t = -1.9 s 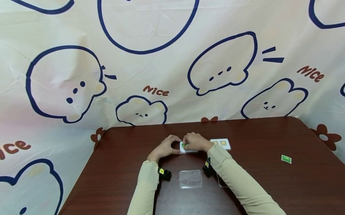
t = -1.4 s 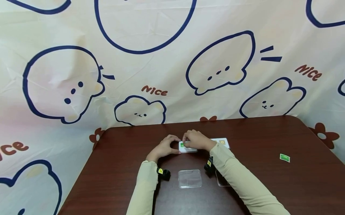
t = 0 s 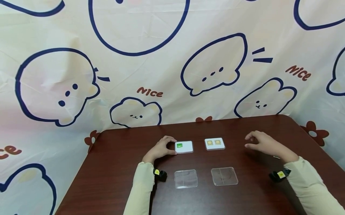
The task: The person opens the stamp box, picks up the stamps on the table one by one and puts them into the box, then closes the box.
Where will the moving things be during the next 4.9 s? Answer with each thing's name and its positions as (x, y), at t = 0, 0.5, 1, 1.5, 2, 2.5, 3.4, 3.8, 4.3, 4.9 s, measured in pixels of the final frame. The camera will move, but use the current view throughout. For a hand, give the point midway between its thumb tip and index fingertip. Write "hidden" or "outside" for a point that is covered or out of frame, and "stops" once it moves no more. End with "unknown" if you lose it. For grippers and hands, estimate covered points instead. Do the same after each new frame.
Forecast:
green stamp: (278, 156) (278, 156) (278, 156) (278, 156) (278, 156) (278, 156) (275, 158) (275, 157) (268, 154) (231, 141)
right hand: (242, 143) (272, 151) (285, 159) (285, 163) (284, 162) (280, 158) (274, 160) (272, 159) (265, 155) (228, 142)

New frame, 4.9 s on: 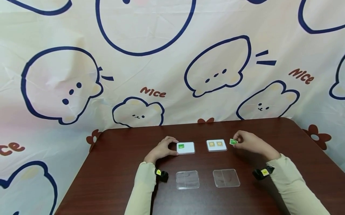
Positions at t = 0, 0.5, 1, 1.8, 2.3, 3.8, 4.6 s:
green stamp: (233, 142) (209, 143) (200, 144) (190, 146) stops
clear plastic lid: (188, 180) (188, 180) (188, 180) (188, 180) (188, 180) (188, 180) (188, 168)
right hand: (231, 143) (207, 143) (197, 145) (187, 146) (186, 146) (189, 180) (191, 167)

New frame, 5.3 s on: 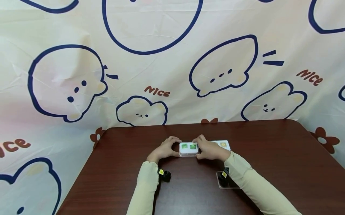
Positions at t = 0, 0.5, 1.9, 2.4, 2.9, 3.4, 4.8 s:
clear plastic lid: (227, 180) (227, 180) (227, 180) (227, 180) (227, 180) (232, 180) (223, 147)
left hand: (179, 149) (179, 148) (179, 147) (183, 142) (204, 143) (210, 145) (210, 146)
right hand: (190, 148) (190, 146) (190, 147) (195, 146) (221, 165) (231, 180) (226, 146)

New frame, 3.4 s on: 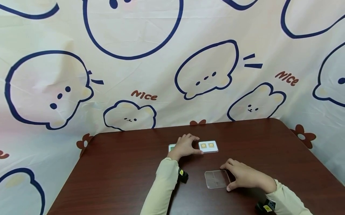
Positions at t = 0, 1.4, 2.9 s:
clear plastic lid: (217, 179) (210, 148) (208, 145)
right hand: (218, 179) (214, 147) (210, 145)

